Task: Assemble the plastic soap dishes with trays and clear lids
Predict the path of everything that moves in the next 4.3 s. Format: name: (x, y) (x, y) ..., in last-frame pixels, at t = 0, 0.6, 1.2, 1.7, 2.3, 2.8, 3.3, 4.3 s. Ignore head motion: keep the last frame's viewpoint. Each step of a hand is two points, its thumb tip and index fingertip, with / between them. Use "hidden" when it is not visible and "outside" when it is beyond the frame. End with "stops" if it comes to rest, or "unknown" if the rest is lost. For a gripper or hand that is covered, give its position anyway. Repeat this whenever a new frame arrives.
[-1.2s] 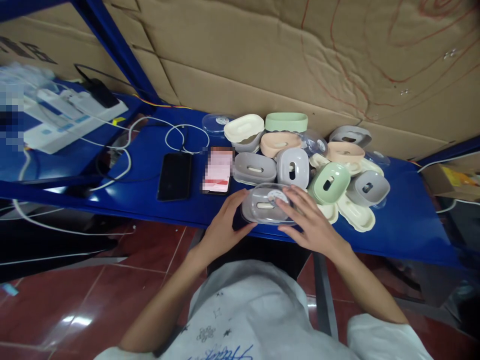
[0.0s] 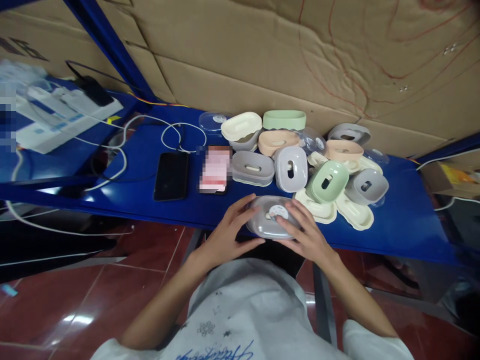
gray soap dish: (271, 218) (407, 223) (405, 220) stops
clear lid: (272, 215) (409, 220) stops
gray soap dish: (253, 168) (253, 169) (255, 189) (260, 214) (258, 217) (259, 219) (259, 219) (265, 218)
lavender soap dish: (291, 169) (291, 169) (291, 169) (293, 166) (284, 214) (264, 210) (262, 209) (282, 201)
left hand: (261, 239)/(261, 208) (265, 195)/(278, 177) (254, 207)/(269, 201) (257, 237)/(274, 235) (260, 231)/(269, 224) (252, 228)/(252, 201) (250, 227)/(254, 206) (257, 229)/(249, 195)
right hand: (280, 237)/(279, 219) (383, 226)/(422, 218) (290, 208)/(299, 184) (298, 191)/(291, 176) (305, 240)/(299, 229) (279, 236)/(267, 223) (273, 232)/(262, 223) (288, 223)/(284, 213)

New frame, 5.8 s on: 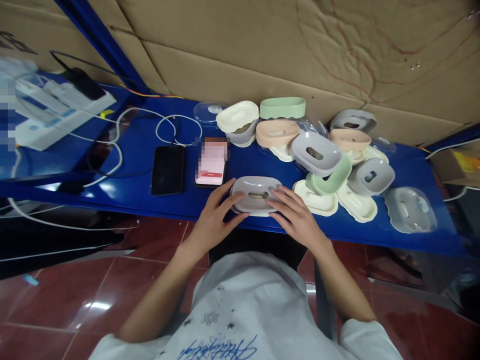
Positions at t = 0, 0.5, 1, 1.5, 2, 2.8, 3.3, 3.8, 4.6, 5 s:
gray soap dish: (257, 195) (254, 198) (255, 198) (254, 196) (254, 194) (259, 194) (258, 197) (258, 197) (449, 186) (429, 196)
clear lid: (313, 128) (313, 128) (313, 128) (313, 128) (313, 123) (259, 188) (259, 193) (259, 193) (453, 183) (432, 193)
left hand: (245, 211)/(247, 195) (241, 217)/(249, 206) (241, 216)/(248, 205) (245, 213)/(248, 204) (245, 211)/(249, 201) (253, 213)/(244, 188) (252, 214)/(243, 182) (250, 213)/(247, 186) (248, 213)/(255, 199) (262, 219)/(270, 210)
right hand: (272, 216)/(264, 201) (264, 220)/(257, 210) (263, 221)/(254, 210) (331, 158)/(338, 143) (313, 134)/(316, 114) (266, 208)/(259, 187) (263, 214)/(245, 206) (263, 212)/(240, 210) (418, 195)/(476, 187) (430, 194)/(442, 199)

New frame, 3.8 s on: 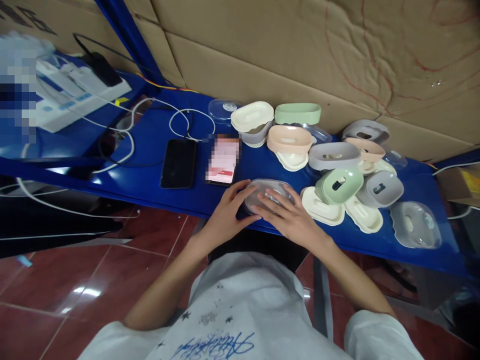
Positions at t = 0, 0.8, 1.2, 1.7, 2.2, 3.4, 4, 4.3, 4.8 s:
gray soap dish: (269, 199) (456, 204) (433, 212) (437, 216) stops
clear lid: (270, 195) (461, 202) (436, 209) (440, 213) stops
green soap dish: (340, 184) (340, 184) (340, 184) (340, 184) (323, 192) (274, 203) stops
cream tray: (323, 207) (323, 207) (323, 207) (312, 206) (278, 204) hidden hidden hidden hidden
clear lid: hidden hidden hidden hidden (319, 172) (319, 173) (275, 199) stops
left hand: (258, 214)/(258, 187) (256, 214)/(265, 200) (270, 221)/(278, 213) (293, 226)/(298, 217) (259, 216)/(263, 214) (260, 216)/(268, 209) (259, 214)/(261, 188) (260, 216)/(262, 187) (260, 217)/(267, 193)
right hand: (270, 214)/(249, 210) (425, 211)/outside (435, 210)/(447, 216) (341, 211)/(348, 198) (308, 218)/(308, 198) (307, 198)/(318, 178) (286, 224)/(282, 202) (283, 222)/(274, 203) (283, 224)/(285, 199)

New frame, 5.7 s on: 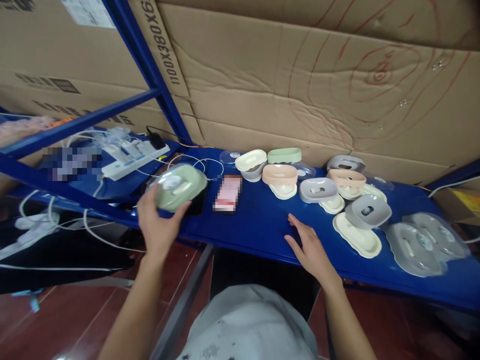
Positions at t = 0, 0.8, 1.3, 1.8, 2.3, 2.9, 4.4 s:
green soap dish: (179, 189) (172, 191) (190, 188) (184, 193) stops
clear lid: (176, 185) (170, 187) (188, 184) (183, 189) stops
pink soap dish: (280, 175) (280, 175) (286, 181) (285, 185) (294, 204) (280, 214) (266, 219)
cream tray: (283, 191) (283, 191) (278, 196) (277, 196) (276, 197) (271, 225) (264, 231)
clear lid: hidden hidden hidden hidden (278, 178) (278, 178) (266, 214)
left hand: (189, 202)/(157, 184) (176, 204)/(157, 189) (191, 199)/(176, 184) (186, 207)/(163, 188) (235, 218)/(238, 198) (259, 227)/(268, 209) (256, 232)/(258, 203)
right hand: (288, 238)/(288, 215) (282, 210)/(280, 192) (280, 196)/(279, 189) (278, 202)/(275, 189) (293, 227)/(288, 212) (281, 232)/(273, 219) (282, 233)/(274, 213)

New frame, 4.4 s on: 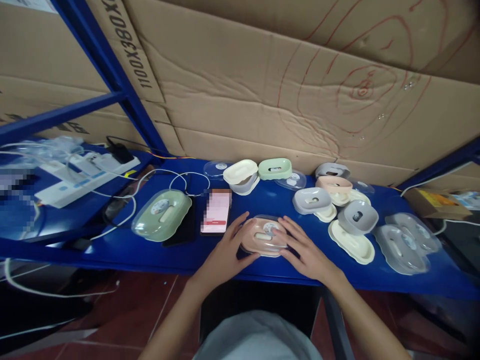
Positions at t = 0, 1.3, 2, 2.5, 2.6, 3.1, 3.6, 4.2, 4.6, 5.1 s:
lavender soap dish: (312, 200) (310, 207) (276, 238) (279, 241) (277, 241) (276, 242) (276, 244) (279, 247) stops
pink soap dish: (264, 237) (264, 200) stops
clear lid: (265, 233) (264, 196) stops
cream tray: (325, 213) hidden (286, 254) hidden hidden hidden hidden hidden hidden hidden
clear lid: (292, 180) (292, 180) (292, 180) (292, 180) (292, 180) (292, 180) (296, 187) (302, 198) (297, 200) (310, 194)
left hand: (255, 253)/(256, 221) (261, 212)/(259, 192) (270, 256)/(273, 246) (276, 263)/(278, 247) (272, 263)/(276, 250) (266, 258)/(270, 245) (267, 262)/(270, 252) (267, 264)/(271, 256) (268, 264)/(271, 256) (266, 264)/(271, 247)
right hand: (283, 251)/(273, 231) (305, 220)/(301, 212) (303, 261)/(294, 249) (289, 264)/(285, 241) (289, 261)/(281, 247) (306, 201)/(308, 184) (290, 195)/(299, 179) (321, 202)/(317, 193) (300, 211)/(305, 194) (327, 210)/(317, 200)

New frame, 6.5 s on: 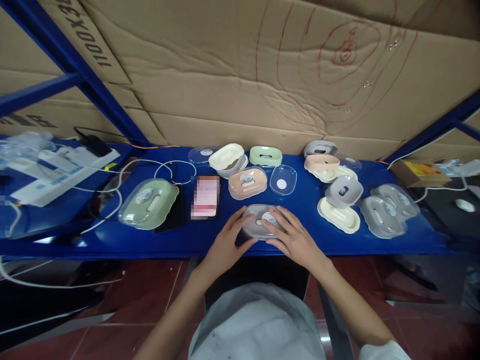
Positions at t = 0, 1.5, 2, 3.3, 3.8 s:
lavender soap dish: (264, 223) (297, 191) stops
pink soap dish: (247, 184) (257, 216) (260, 195) (260, 189) (260, 189)
cream tray: hidden hidden hidden (251, 232) (241, 221)
clear lid: (265, 219) (298, 187) stops
cream tray: (339, 216) (339, 216) (337, 214) (262, 209) (282, 216)
left hand: (253, 237)/(254, 215) (258, 235)/(260, 218) (256, 207)/(262, 201) (244, 247)/(245, 223) (238, 236)/(241, 227)
right hand: (269, 240)/(261, 221) (276, 230)/(269, 213) (332, 229)/(338, 213) (274, 220)/(269, 215) (292, 232)/(287, 226)

